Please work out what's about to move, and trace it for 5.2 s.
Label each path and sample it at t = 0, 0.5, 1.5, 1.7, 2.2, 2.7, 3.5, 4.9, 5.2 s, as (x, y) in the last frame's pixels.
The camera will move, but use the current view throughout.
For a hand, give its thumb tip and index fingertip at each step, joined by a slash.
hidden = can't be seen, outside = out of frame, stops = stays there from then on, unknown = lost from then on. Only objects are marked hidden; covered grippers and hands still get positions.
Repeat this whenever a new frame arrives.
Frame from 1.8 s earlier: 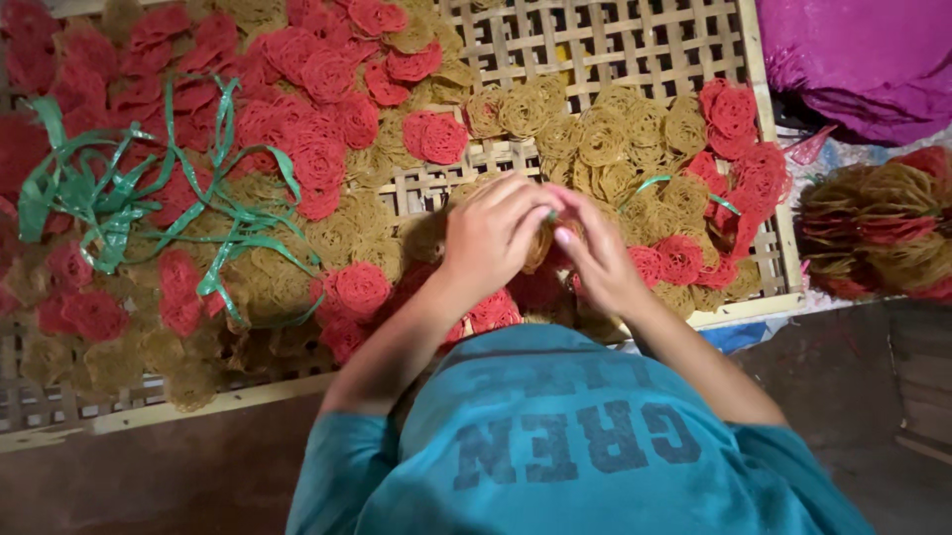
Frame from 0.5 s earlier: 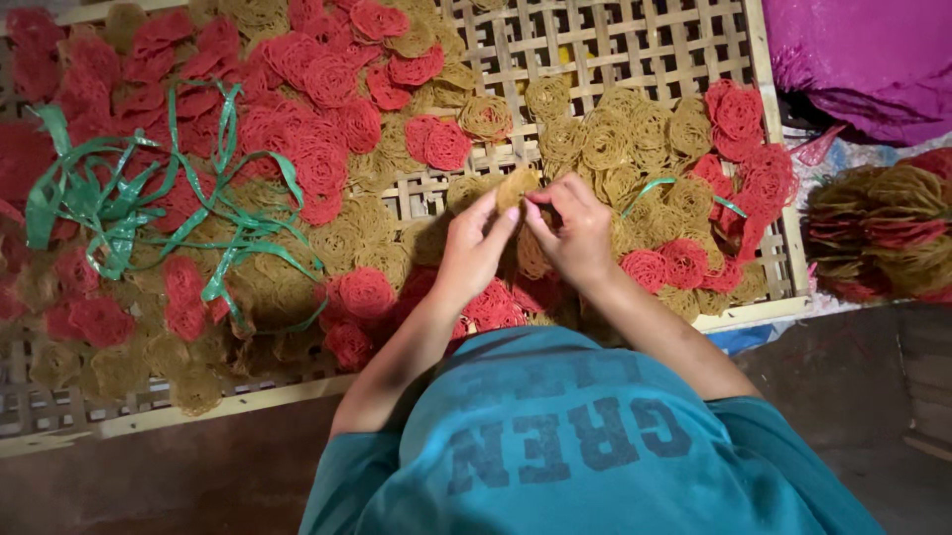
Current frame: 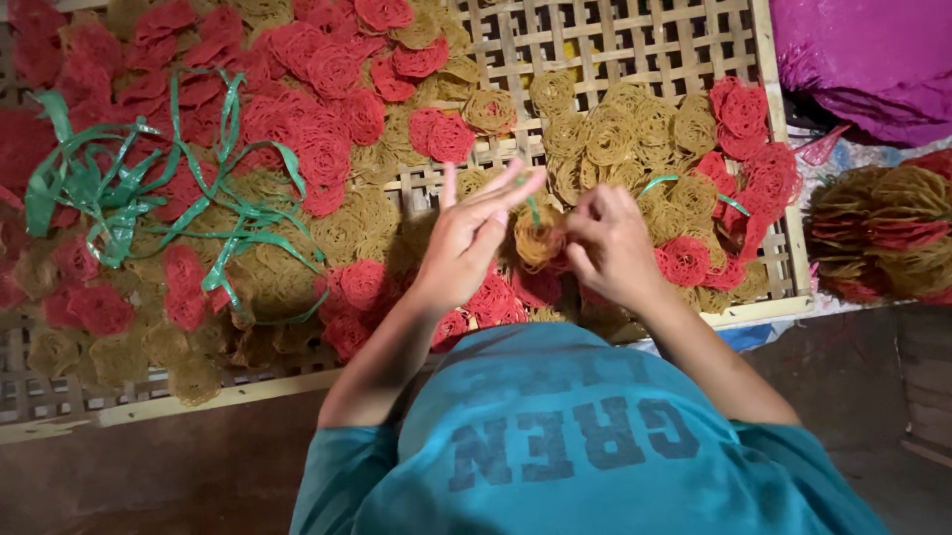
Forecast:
brown noodle cracker: (537, 227) (569, 240) hidden hidden hidden hidden hidden hidden hidden
brown noodle cracker: hidden (521, 190) (513, 196) (523, 201) (529, 240) (544, 239) (549, 240) hidden hidden
brown noodle cracker: (489, 110) (489, 110) (489, 110) (489, 110) (489, 110) (489, 110) (497, 127) (525, 201) (546, 220)
left hand: (505, 210)/(543, 179) (520, 194)/(512, 166) (511, 215)/(510, 184) (511, 218)/(523, 194) (508, 209)/(511, 203) (491, 202)/(480, 157) (483, 133)/(489, 118) (505, 212)/(530, 190) (517, 209)/(531, 197)
right hand: (565, 232)/(556, 216) (586, 211)/(572, 197) (534, 213)/(538, 203) (535, 209)/(542, 195) (565, 224)/(544, 208) (579, 203)/(571, 204) (566, 196)/(564, 193) (539, 206)/(551, 206) (556, 204)/(561, 192)

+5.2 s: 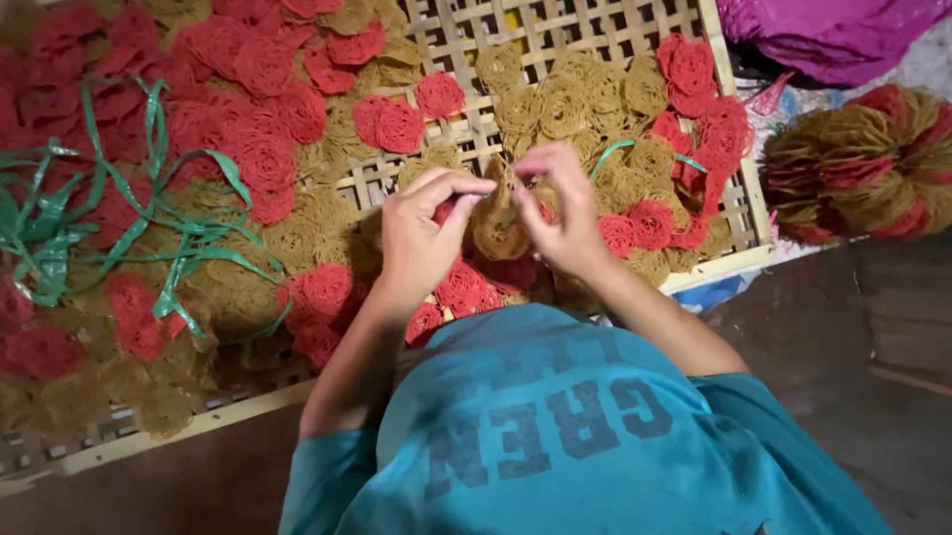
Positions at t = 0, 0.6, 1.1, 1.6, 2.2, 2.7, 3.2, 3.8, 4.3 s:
green string with stacked crackers: (501, 230) (513, 230) (511, 235) (498, 241) (502, 242) (502, 229) (499, 234) (493, 252) (483, 244)
brown noodle cracker: (498, 213) (504, 232) (501, 240) hidden hidden hidden hidden hidden hidden
red noodle cracker: hidden hidden hidden (418, 220) (455, 227) (456, 231) (459, 234) (459, 242) (479, 244)
left hand: (477, 200)/(489, 186) (435, 235)/(437, 199) (426, 227)/(433, 202) (427, 229)/(433, 207) (432, 228)/(446, 219) (434, 226)/(449, 215) (443, 230)/(459, 211) (442, 238)/(445, 221) (463, 230)/(462, 221)
right hand: (516, 190)/(519, 177) (535, 193)/(518, 186) (518, 203)/(513, 198) (504, 219)/(495, 211) (476, 231)/(480, 218) (478, 238)/(477, 226) (485, 248)/(471, 233) (480, 241)/(471, 210) (504, 228)/(489, 223)

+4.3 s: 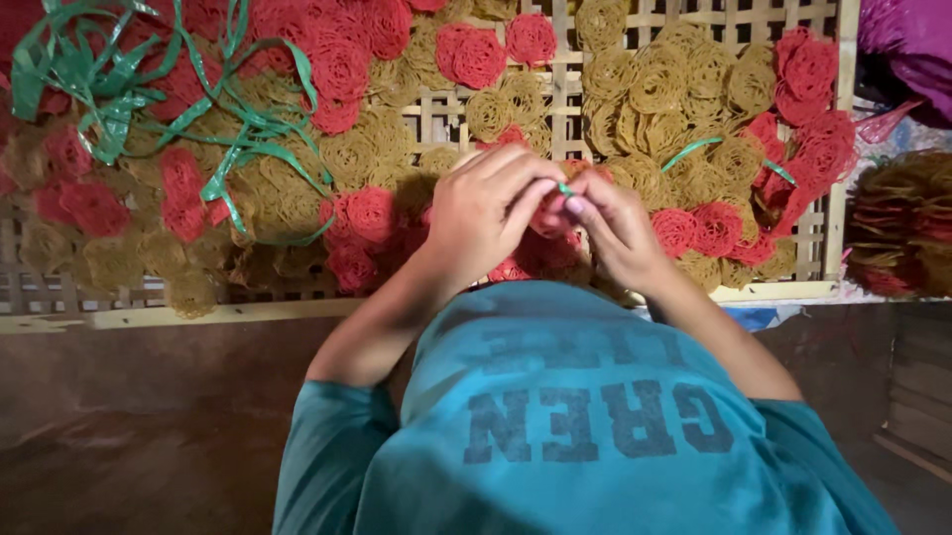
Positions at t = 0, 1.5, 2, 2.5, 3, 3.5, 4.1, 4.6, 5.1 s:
green string with stacked crackers: (556, 211) (561, 213) (567, 206) (564, 206) (548, 218) (555, 221) (551, 227) stops
red noodle cracker: hidden (528, 191) (551, 181) (572, 201) (549, 215) hidden hidden hidden hidden
red noodle cracker: hidden hidden hidden hidden (491, 197) (518, 197) (527, 198) (544, 189) (550, 214)
left hand: (542, 191)/(543, 181) (508, 191)/(523, 176) (539, 182)/(543, 177) (515, 264)/(523, 225) (464, 194)/(486, 181) (497, 201)/(524, 181) (511, 205)/(538, 172) (521, 207)/(539, 175) (518, 217)/(537, 200)
right hand: (581, 198)/(564, 191) (562, 209)/(546, 178) (613, 184)/(595, 137) (636, 164)/(620, 167) (566, 205)/(568, 197) (544, 213)/(552, 203) (539, 212)/(547, 200) (542, 211)/(549, 198) (553, 226)/(558, 216)

